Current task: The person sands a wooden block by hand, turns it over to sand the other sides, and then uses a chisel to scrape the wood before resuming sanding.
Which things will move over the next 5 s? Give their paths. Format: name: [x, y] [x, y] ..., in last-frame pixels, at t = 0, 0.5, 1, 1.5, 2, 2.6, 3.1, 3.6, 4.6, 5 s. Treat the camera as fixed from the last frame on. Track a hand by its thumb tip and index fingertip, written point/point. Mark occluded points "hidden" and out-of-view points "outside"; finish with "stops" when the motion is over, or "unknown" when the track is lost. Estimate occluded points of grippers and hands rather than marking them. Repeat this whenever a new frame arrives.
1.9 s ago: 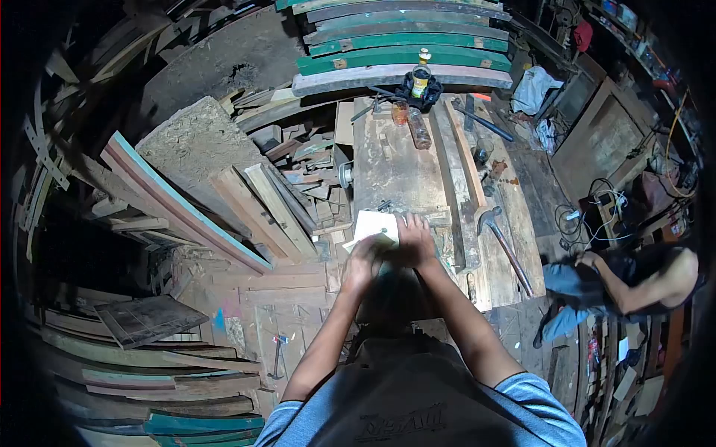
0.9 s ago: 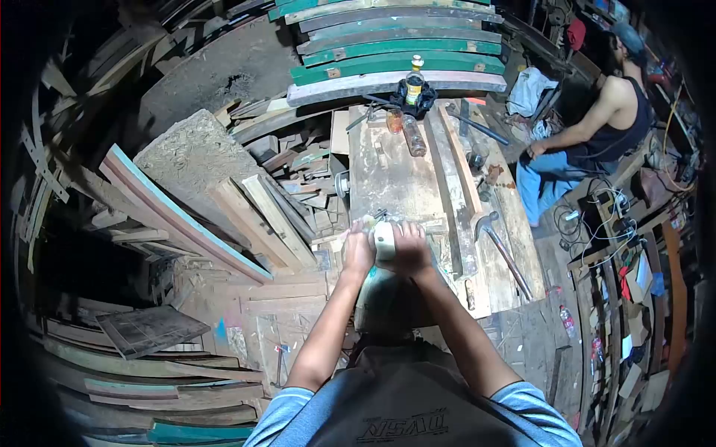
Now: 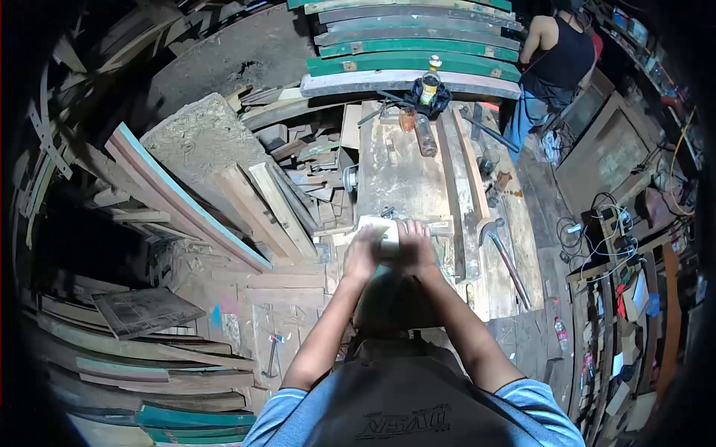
sheet of sandpaper: [373, 234] [373, 233] [361, 222] [365, 223] [365, 221] [367, 221] [368, 222] [366, 224] [374, 232] [367, 219]
left hand: [378, 245]/[379, 231] [376, 238]/[378, 226] [367, 235]/[371, 229] [375, 237]/[378, 221] [373, 228]/[373, 217] [370, 235]/[372, 217] [374, 239]/[371, 222] [371, 241]/[373, 227] [371, 245]/[375, 226] [370, 242]/[375, 233]

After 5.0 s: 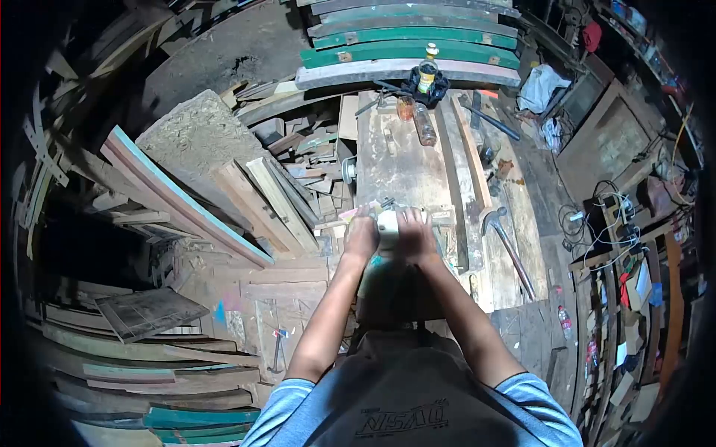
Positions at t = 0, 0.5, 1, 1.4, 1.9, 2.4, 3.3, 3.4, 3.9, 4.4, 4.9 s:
left hand: [371, 235]/[376, 225] [373, 231]/[380, 217] [374, 224]/[377, 209] [371, 220]/[374, 206] [374, 223]/[378, 212] [379, 226]/[380, 208] [367, 232]/[371, 214] [371, 221]/[371, 208] [370, 221]/[368, 206] [370, 226]/[373, 211] [372, 231]/[374, 217]

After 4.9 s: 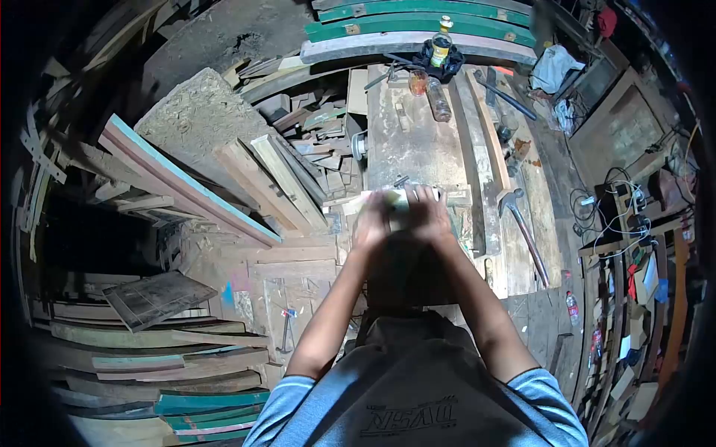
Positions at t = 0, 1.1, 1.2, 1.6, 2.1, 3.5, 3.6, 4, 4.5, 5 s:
sheet of sandpaper: [381, 199] [371, 224] [373, 223] [378, 223] [375, 225] [383, 214] [386, 221] [380, 225] [383, 220] [387, 220]
left hand: [385, 211]/[386, 196] [383, 237]/[387, 215] [383, 237]/[387, 215] [385, 239]/[390, 217] [385, 238]/[388, 217] [391, 226]/[394, 208] [387, 235]/[396, 217] [388, 227]/[393, 209] [378, 236]/[382, 215] [389, 236]/[398, 214]

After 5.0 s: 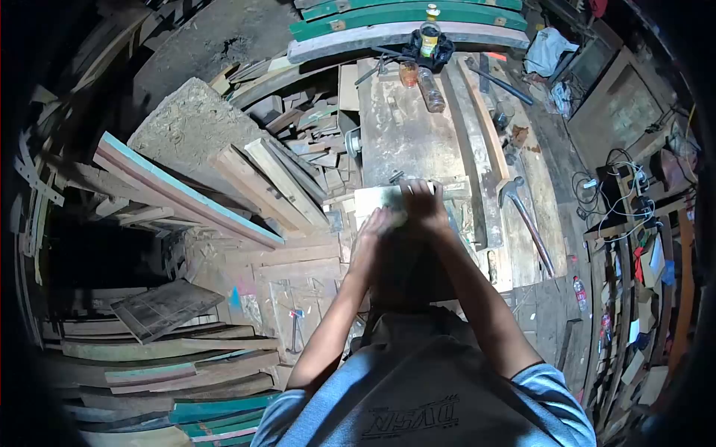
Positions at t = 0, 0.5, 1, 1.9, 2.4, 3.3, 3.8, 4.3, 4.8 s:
sheet of sandpaper: [384, 218] [373, 208] [374, 209] [374, 213] [372, 207] [379, 220] [382, 212] [372, 203] [372, 196]
left hand: [387, 234]/[395, 211] [376, 227]/[377, 205] [379, 221]/[378, 202] [380, 227]/[378, 204] [375, 219]/[371, 202] [380, 232]/[381, 212] [382, 226]/[383, 206] [376, 214]/[374, 196] [375, 209]/[372, 189]

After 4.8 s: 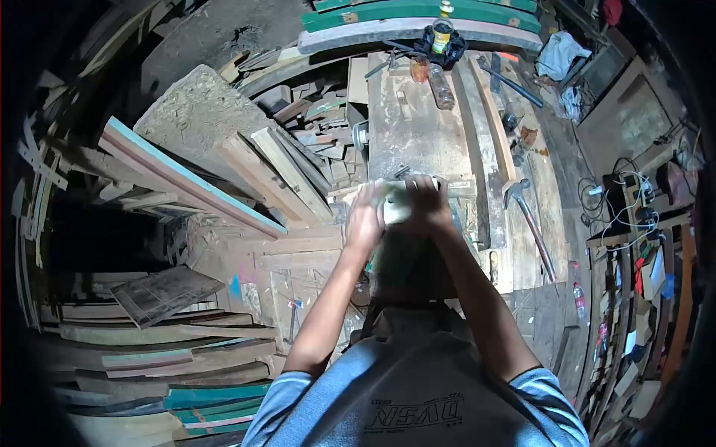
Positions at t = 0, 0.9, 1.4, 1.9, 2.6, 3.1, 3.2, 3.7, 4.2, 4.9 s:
sheet of sandpaper: [377, 190] [374, 201] [379, 197] [375, 187] [373, 211] [376, 219] [372, 215] [379, 202] [379, 198] [377, 188]
left hand: [379, 203]/[378, 183] [380, 211]/[378, 194] [382, 209]/[380, 191] [379, 199]/[375, 180] [381, 222]/[380, 204] [375, 230]/[384, 206] [376, 226]/[383, 203] [386, 219]/[384, 194] [383, 210]/[382, 191] [378, 202]/[378, 182]

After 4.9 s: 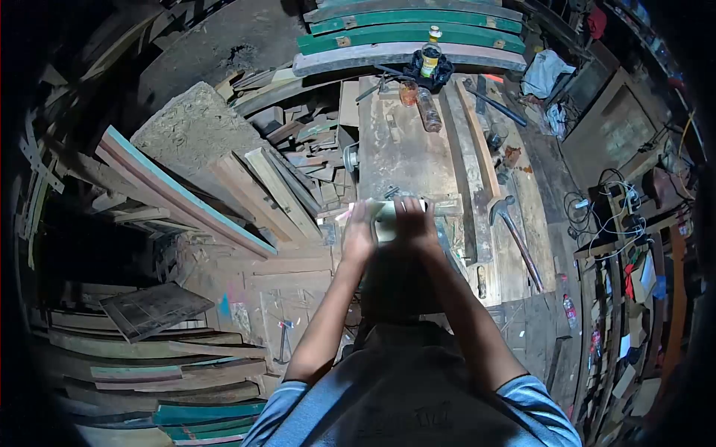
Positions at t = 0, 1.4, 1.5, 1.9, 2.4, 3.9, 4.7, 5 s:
sheet of sandpaper: [367, 208] [362, 205] [363, 204] [370, 205] [366, 205] [372, 208] [363, 220] [359, 240]
left hand: [368, 221]/[368, 202] [369, 217]/[364, 200] [370, 213]/[366, 200] [375, 215]/[372, 199] [375, 219]/[376, 198] [377, 222]/[370, 205] [377, 236]/[373, 216] [380, 251]/[376, 225]
right hand: [382, 246]/[398, 199] [378, 246]/[398, 198] [380, 246]/[399, 197] [381, 240]/[398, 200] [393, 231]/[398, 194] [385, 243]/[398, 197] stops

